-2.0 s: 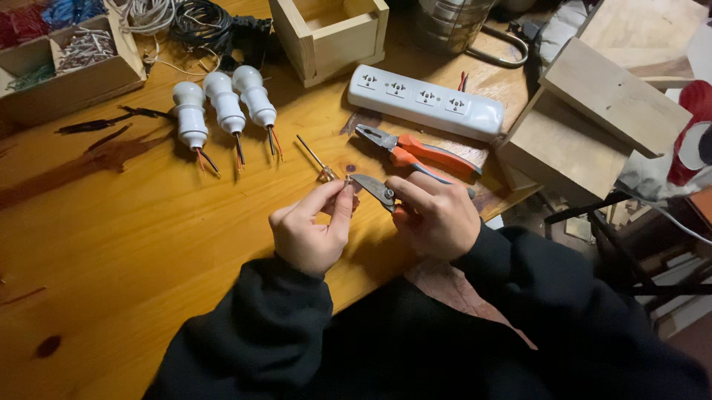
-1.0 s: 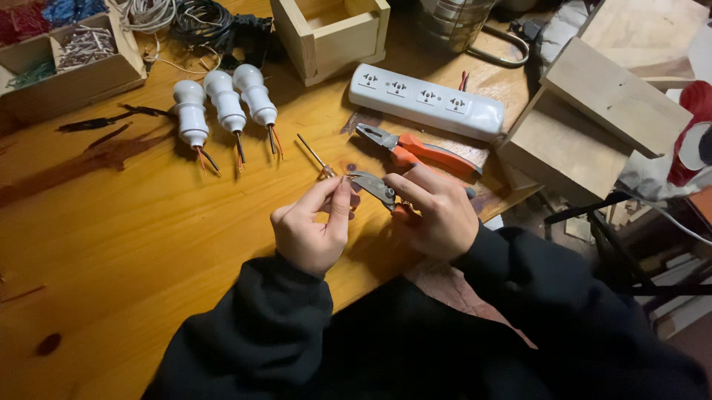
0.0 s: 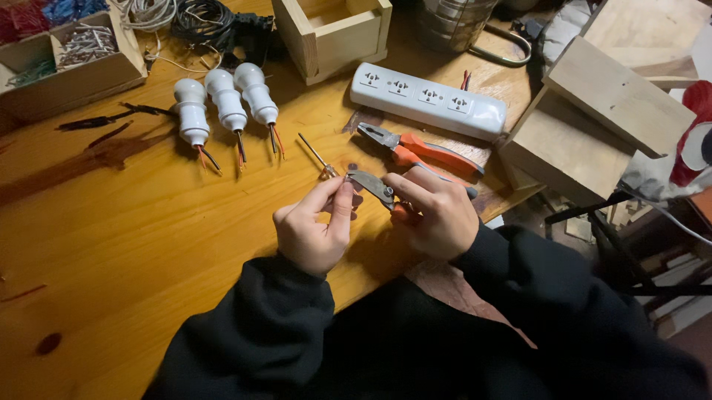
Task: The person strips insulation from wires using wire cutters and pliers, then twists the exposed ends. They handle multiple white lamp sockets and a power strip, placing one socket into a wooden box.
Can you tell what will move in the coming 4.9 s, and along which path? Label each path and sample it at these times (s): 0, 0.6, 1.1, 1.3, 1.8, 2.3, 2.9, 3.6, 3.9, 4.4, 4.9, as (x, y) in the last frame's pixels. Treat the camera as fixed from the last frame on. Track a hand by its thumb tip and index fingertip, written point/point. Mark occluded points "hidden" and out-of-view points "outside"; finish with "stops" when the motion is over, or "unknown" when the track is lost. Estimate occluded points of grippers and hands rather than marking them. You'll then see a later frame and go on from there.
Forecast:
right hand: (398, 205)/(387, 186) (398, 204)/(387, 186) (398, 203)/(384, 182) (399, 207)/(385, 185) (396, 201)/(387, 184) (399, 203)/(386, 184) (400, 202)/(387, 186) (405, 207)/(388, 190) (407, 209)/(390, 190) (409, 216)/(383, 198) (396, 214)/(378, 199)

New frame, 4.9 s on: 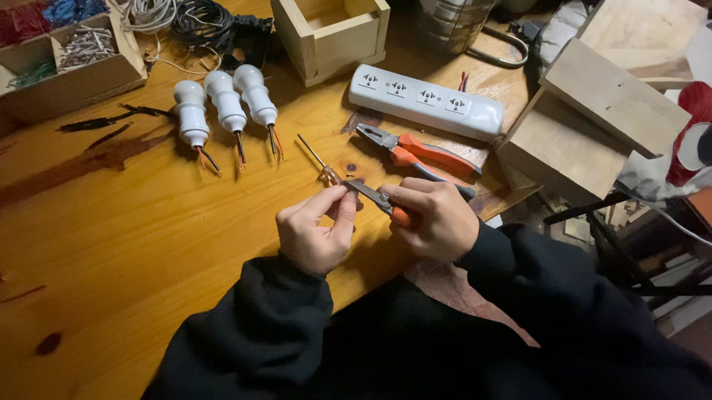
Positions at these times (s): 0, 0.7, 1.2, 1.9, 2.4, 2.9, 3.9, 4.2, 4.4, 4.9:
orange-handled cutting shears: (396, 211) (399, 199) (444, 121) (407, 126) (364, 172) (367, 178) stops
short white wire piece: (349, 189) (354, 187) (365, 187) (356, 183) (321, 170) (334, 171) (349, 184) (345, 186) (344, 184) (347, 175)
left hand: (353, 190)/(357, 194) (349, 188)/(356, 190) (362, 194)/(367, 201) (355, 184)/(363, 194) (313, 161)/(327, 164) (337, 172)/(342, 165) (352, 176)/(351, 171) (340, 172)/(349, 176) (339, 173)/(345, 170) (355, 181)/(354, 170)
right hand: (394, 214)/(376, 199) (395, 212)/(390, 209) (419, 116)/(410, 105) (382, 131)/(377, 117) (364, 193)/(368, 144) (361, 189)/(362, 158) (360, 197)/(356, 197) (385, 190)/(391, 190) (409, 172)/(416, 169) (417, 170)/(429, 144)

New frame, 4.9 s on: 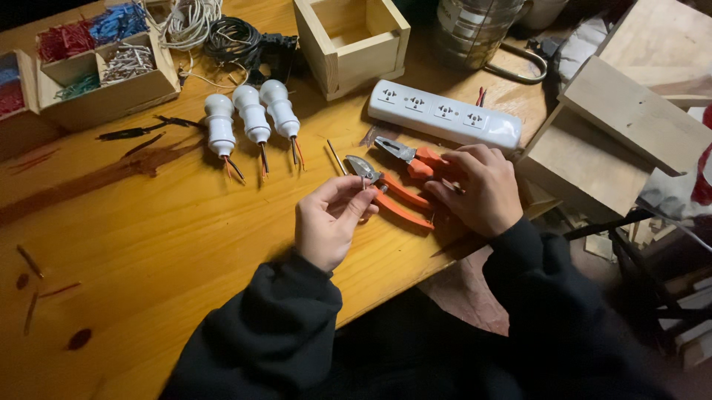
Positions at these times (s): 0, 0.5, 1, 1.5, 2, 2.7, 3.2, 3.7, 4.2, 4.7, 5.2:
short white wire piece: (364, 187) (369, 189) (378, 205) (333, 205) (309, 208) (179, 177) (180, 186) stops
white lamp socket with wire leads: (285, 121) (285, 121) (285, 121) (285, 121) (285, 121) (285, 121) (285, 121) (285, 121) (285, 121) (296, 123) (298, 102)
small white light bulb: (274, 93) (274, 93) (274, 93) (274, 93) (274, 93) (274, 93) (274, 93) (274, 93) (274, 93) (281, 96) (279, 68)
left hand: (371, 192)/(370, 182) (376, 195)/(368, 190) (379, 210)/(382, 200) (324, 228)/(324, 223) (228, 211)/(222, 218) (265, 249)/(245, 220) (260, 223)/(247, 209) (276, 186)/(267, 209) (287, 183)/(266, 216) (277, 178)/(258, 217) (277, 176)/(261, 215)
right hand: (432, 183)/(444, 158) (423, 175)/(438, 158) (383, 205)/(382, 200) (365, 195)/(360, 195) (321, 206)/(321, 203) (188, 176)/(198, 173) (212, 185)/(218, 177) (321, 177)/(312, 160) (298, 130)/(299, 77) (290, 121)/(306, 81) (301, 97)/(302, 82)

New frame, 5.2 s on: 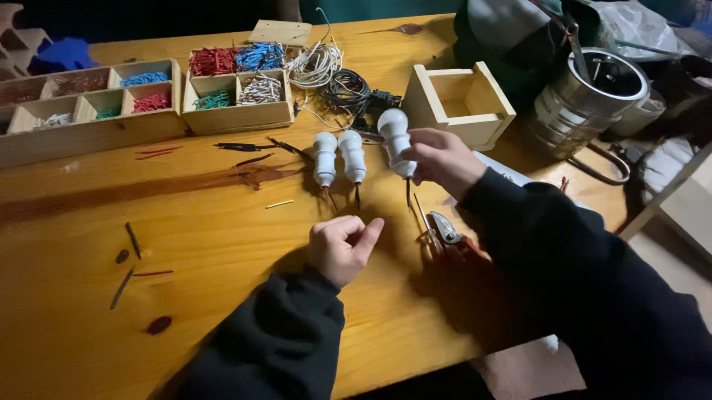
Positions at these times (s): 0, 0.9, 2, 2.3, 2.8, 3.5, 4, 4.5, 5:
white lamp socket with wire leads: (400, 154) (379, 249) (341, 242) (341, 242) (342, 243) (342, 242) (345, 235) stops
small white light bulb: (393, 123) (424, 228) (388, 241) (388, 241) (390, 241) (392, 236) stops
left hand: (380, 218)/(354, 249) (401, 255)/(393, 224) (357, 233)/(341, 234) (358, 234)/(343, 236) (358, 237)/(345, 239) (365, 237)/(352, 240) (358, 228)/(349, 238) stops
right hand: (408, 152)/(404, 138) (392, 269)/(384, 231) (383, 269)/(375, 224) (392, 236)/(370, 234) (391, 245)/(372, 235) (390, 250)/(373, 226) (389, 255)/(385, 218) (397, 238)/(383, 224) (399, 228)/(377, 229)

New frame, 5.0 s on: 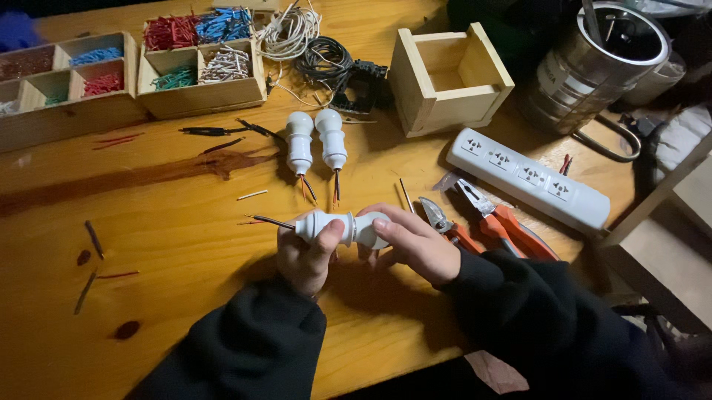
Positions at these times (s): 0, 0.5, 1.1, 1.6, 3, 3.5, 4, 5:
white lamp socket with wire leads: (325, 228) (322, 226) (328, 227) (335, 229) (330, 227) (332, 234) (337, 241) (339, 244)
small white light bulb: (373, 230) (371, 228) (376, 226) (381, 226) (437, 183) (517, 48) (436, 64) (431, 74)
left hand: (341, 218)/(328, 234) (337, 210)/(330, 240) (354, 224)/(330, 228) (357, 220)/(334, 244) (350, 223)/(332, 230) (347, 235)/(327, 249) (357, 245)/(341, 257) (360, 249)/(346, 260)
right hand: (377, 223)/(355, 223) (373, 240)/(357, 210) (372, 247)/(368, 214) (378, 230)/(365, 220) (421, 207)/(425, 159) (499, 71)/(521, 28) (433, 80)/(435, 54) (444, 76)/(444, 59)

